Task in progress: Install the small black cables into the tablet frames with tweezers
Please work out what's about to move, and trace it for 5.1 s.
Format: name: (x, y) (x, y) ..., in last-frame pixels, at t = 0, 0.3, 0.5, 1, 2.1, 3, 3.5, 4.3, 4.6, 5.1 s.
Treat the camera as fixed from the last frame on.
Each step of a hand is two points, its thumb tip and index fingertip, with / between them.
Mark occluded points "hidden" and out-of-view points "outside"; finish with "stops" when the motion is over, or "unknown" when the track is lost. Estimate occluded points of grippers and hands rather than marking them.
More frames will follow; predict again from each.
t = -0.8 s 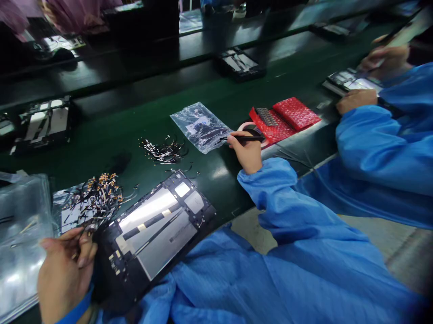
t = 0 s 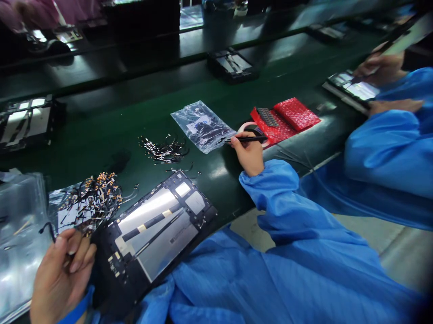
black tweezers: (248, 139) (248, 138) (249, 138) (249, 139) (221, 148) (147, 192) (156, 182) (137, 244) (138, 259) (173, 163)
small black cable: (49, 230) (54, 233) (52, 245) (74, 235) (69, 238) (103, 227) (108, 222) (114, 236) (117, 237) (156, 174)
left hand: (67, 234)/(77, 232) (73, 231)/(79, 231) (79, 232)/(79, 233) (100, 229)/(94, 230) (94, 229)/(99, 221) (122, 225)/(139, 219) (115, 225)/(134, 220) (120, 231)/(113, 226) (120, 231)/(121, 228) (45, 273)/(46, 274)
right hand: (231, 137)/(234, 138) (229, 137)/(233, 139) (229, 137)/(231, 139) (230, 137)/(235, 138) (201, 150)/(207, 150) (133, 195)/(146, 199) (139, 196)/(146, 193) (126, 227)/(132, 231) (129, 239)/(137, 242) (155, 170)/(161, 172)

